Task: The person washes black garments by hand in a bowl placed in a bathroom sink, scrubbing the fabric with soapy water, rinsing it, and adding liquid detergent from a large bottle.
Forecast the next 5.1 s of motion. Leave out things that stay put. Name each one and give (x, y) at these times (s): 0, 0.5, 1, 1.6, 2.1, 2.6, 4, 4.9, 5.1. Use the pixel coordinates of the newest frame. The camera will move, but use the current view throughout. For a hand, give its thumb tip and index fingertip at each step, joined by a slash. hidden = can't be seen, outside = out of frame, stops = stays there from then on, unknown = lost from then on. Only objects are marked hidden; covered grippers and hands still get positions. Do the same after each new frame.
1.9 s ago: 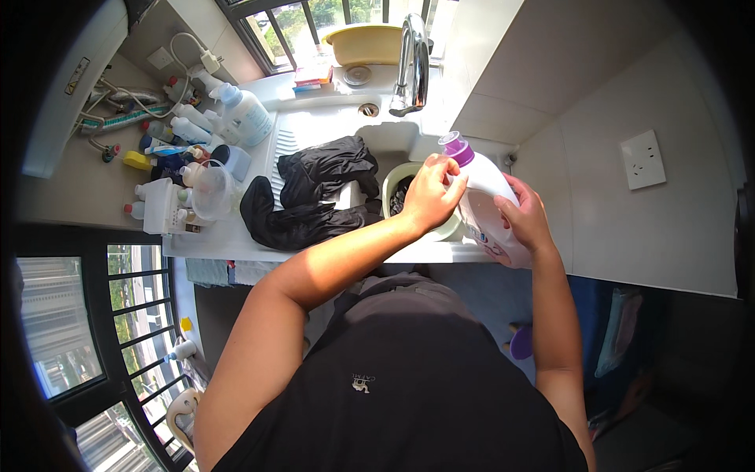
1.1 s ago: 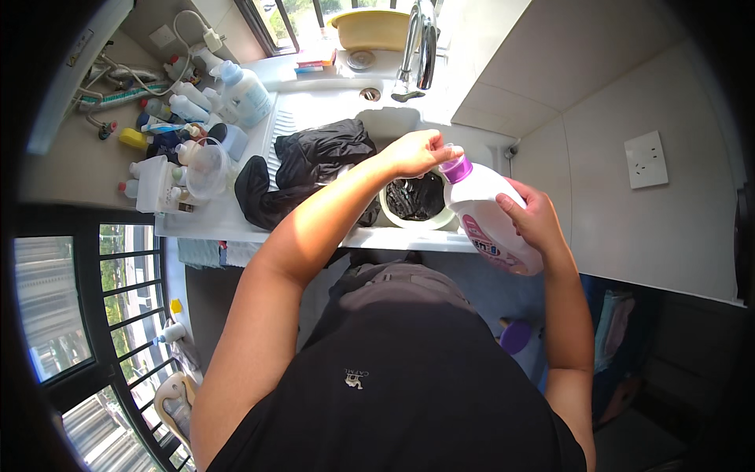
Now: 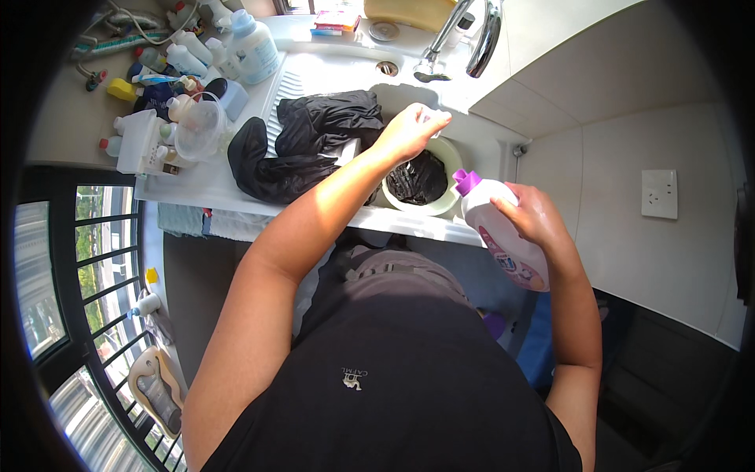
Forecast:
large white detergent bottle with purple spout: (505, 230) (504, 226) (497, 210) (502, 207) (502, 199) (497, 199) outside (279, 4) (279, 4)
clear detergent bottle cap: (436, 120) (434, 119) (458, 122) (484, 139) (480, 128) (463, 133) hidden outside outside
left hand: (448, 119)/(431, 123) (447, 117)/(430, 120) (464, 110)/(450, 111) (488, 147)/(494, 130) (485, 142)/(480, 117) (473, 146)/(462, 122) outside (341, 71)/(328, 62) (402, 190)/(407, 169)
right hand: (494, 199)/(500, 197) (492, 194)/(498, 190) (519, 195)/(516, 199) (519, 196)/(520, 193) (518, 191)/(519, 187) (509, 195)/(513, 184) (493, 243)/(493, 239) (468, 224)/(470, 219) (432, 189)/(439, 176)

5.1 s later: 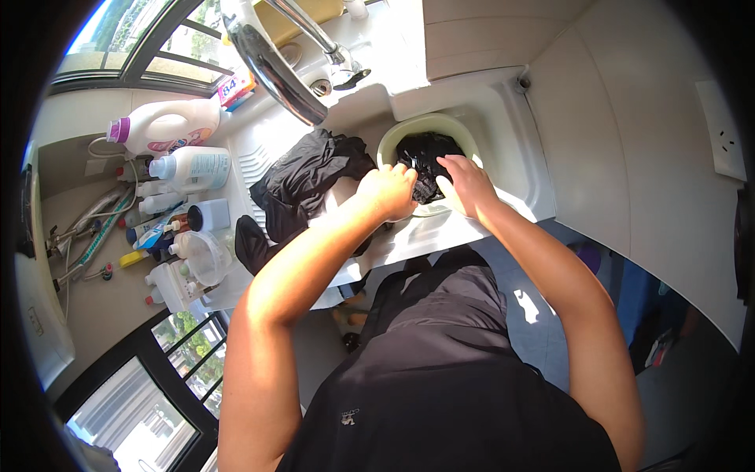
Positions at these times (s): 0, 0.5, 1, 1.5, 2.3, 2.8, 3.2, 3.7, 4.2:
wet black garment: (427, 163) (424, 182) (424, 171) (421, 164) (423, 183) (420, 164) (424, 149) (408, 152) (430, 135)
left hand: (406, 203)/(399, 175) (422, 169)/(405, 141) (417, 161)/(404, 144) (423, 183)/(412, 158) (410, 168)/(402, 152) (419, 203)/(416, 186) (420, 152)/(412, 141) (387, 141)/(369, 125) (449, 176)/(441, 142)
right hand: (439, 180)/(440, 160) (419, 162)/(413, 142) (424, 155)/(417, 139) (432, 175)/(429, 160) (415, 158)/(408, 146) (440, 185)/(438, 181) (431, 138)/(429, 121) (454, 144)/(453, 146) (430, 138)/(438, 120)

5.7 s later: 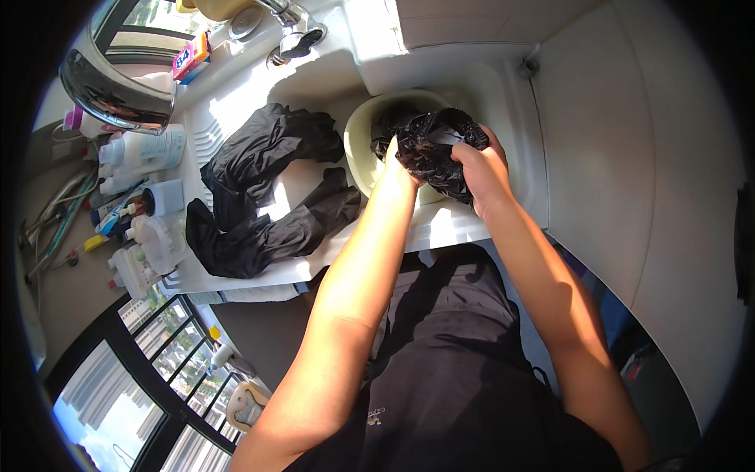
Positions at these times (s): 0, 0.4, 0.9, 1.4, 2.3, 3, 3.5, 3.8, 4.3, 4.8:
wet black garment: (434, 147) (405, 150) (390, 136) (392, 146) (388, 135) (412, 117) (420, 138) (393, 137) (383, 134) (394, 136)
left hand: (418, 119)/(436, 114) (413, 141)/(429, 136) (410, 143)/(419, 137) (391, 134)/(403, 140) (394, 138)/(399, 143) (402, 136)/(403, 122) (394, 146)/(433, 151) (378, 139)/(397, 129) (393, 133)/(412, 134) (393, 135)/(407, 132)
right hand: (451, 151)/(452, 135) (414, 128)/(429, 118) (390, 147)/(423, 119) (379, 171)/(388, 144) (391, 130)/(406, 126) (437, 88)/(412, 95) (439, 114)/(438, 113) (387, 150)/(403, 137) (390, 137)/(398, 142) (386, 135)/(393, 136)

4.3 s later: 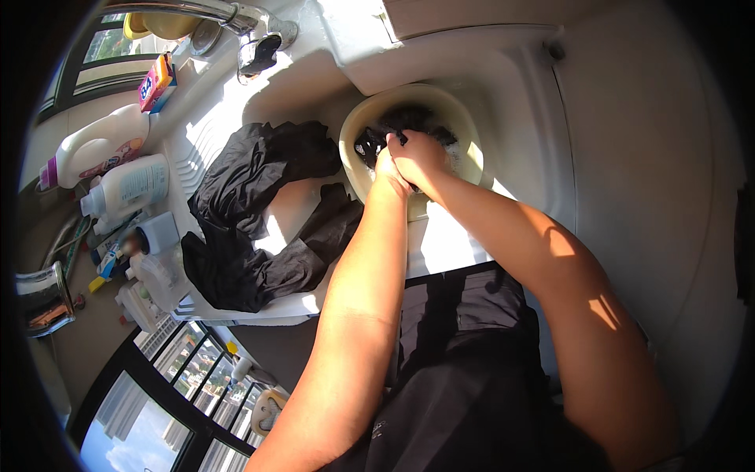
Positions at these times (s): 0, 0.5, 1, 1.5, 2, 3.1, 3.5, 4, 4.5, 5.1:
wet black garment: (389, 135) (401, 136) (406, 136) (410, 141) (396, 138) (439, 161) (408, 138) (404, 137) (391, 134) (405, 135)
left hand: (400, 132)/(422, 131) (400, 133)/(416, 129) (383, 128)/(404, 123) (385, 127)/(405, 124) (382, 130)/(406, 118) (391, 134)/(442, 124) (415, 132)/(433, 127) (410, 134)/(430, 137) (381, 140)/(396, 137) (417, 133)/(435, 134)
right hand: (396, 139)/(406, 143) (392, 138)/(401, 136) (380, 150)/(387, 153) (376, 153)/(383, 150) (386, 115)/(398, 110) (469, 148)/(459, 146) (423, 115)/(434, 107) (420, 123)/(428, 133) (373, 147)/(378, 147) (425, 113)/(427, 122)

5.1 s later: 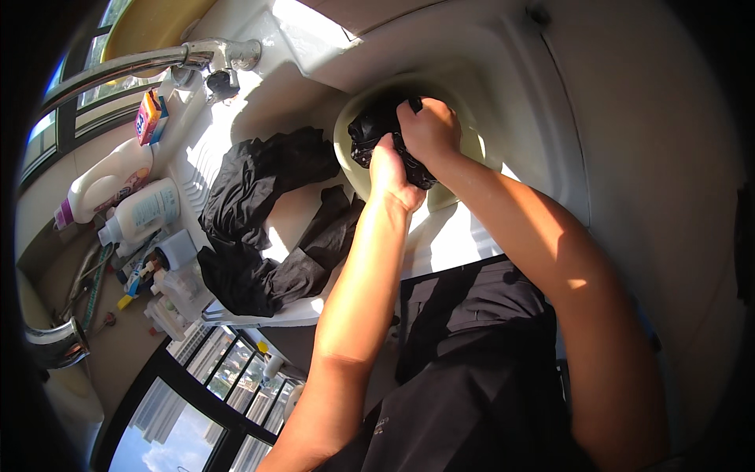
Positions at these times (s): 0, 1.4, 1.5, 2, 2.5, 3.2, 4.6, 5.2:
wet black garment: (385, 133) (378, 130) (379, 124) (411, 149) (396, 134) (397, 148) (380, 145) (386, 148)
left hand: (398, 128)/(418, 126) (411, 166)/(395, 147) (408, 161)/(385, 146) (409, 189)/(414, 170) (392, 133)/(406, 139) (395, 138)/(412, 136) (353, 151)/(375, 150) (410, 187)/(386, 186)
right hand: (398, 108)/(405, 116) (409, 104)/(404, 101) (407, 96)/(407, 96) (492, 95)/(468, 104) (386, 159)/(397, 142) (401, 116)/(408, 135) (339, 176)/(355, 186) (408, 131)/(418, 128)

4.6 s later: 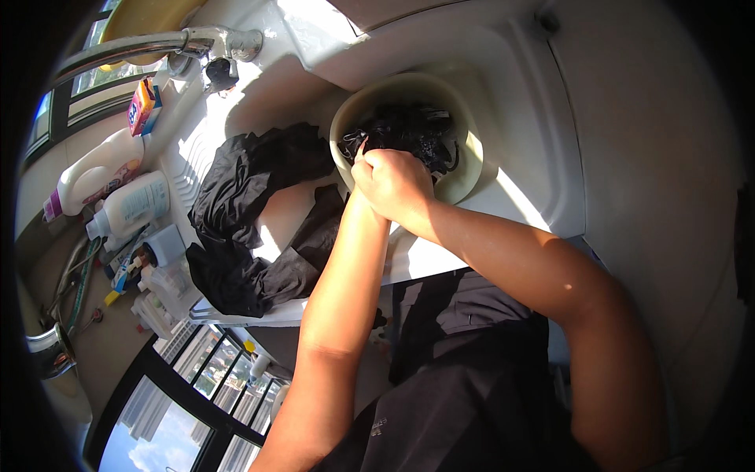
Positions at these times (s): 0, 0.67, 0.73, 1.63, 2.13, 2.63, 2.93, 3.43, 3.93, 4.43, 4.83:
wet black garment: (403, 136) (407, 141) (403, 142) (427, 164) (442, 149) (422, 142) (425, 159) (432, 170) (431, 162) (420, 137) (416, 128)
left hand: (374, 139)/(397, 141) (426, 182)/(402, 177) (422, 188)/(383, 165) (423, 142)/(413, 127) (407, 115)/(387, 89) (429, 195)/(420, 160) (433, 166)/(418, 97) (413, 149)/(408, 124) (418, 138)/(410, 120) (428, 194)/(413, 157) (439, 162)/(405, 111)
right hand: (360, 161)/(372, 173) (430, 128)/(440, 126) (427, 129)/(440, 116) (425, 119)/(420, 101) (415, 115)/(415, 96) (452, 186)/(439, 172) (431, 133)/(434, 108) (430, 144)/(429, 126) (412, 115)/(412, 107) (438, 172)/(431, 166) (423, 146)/(419, 108)

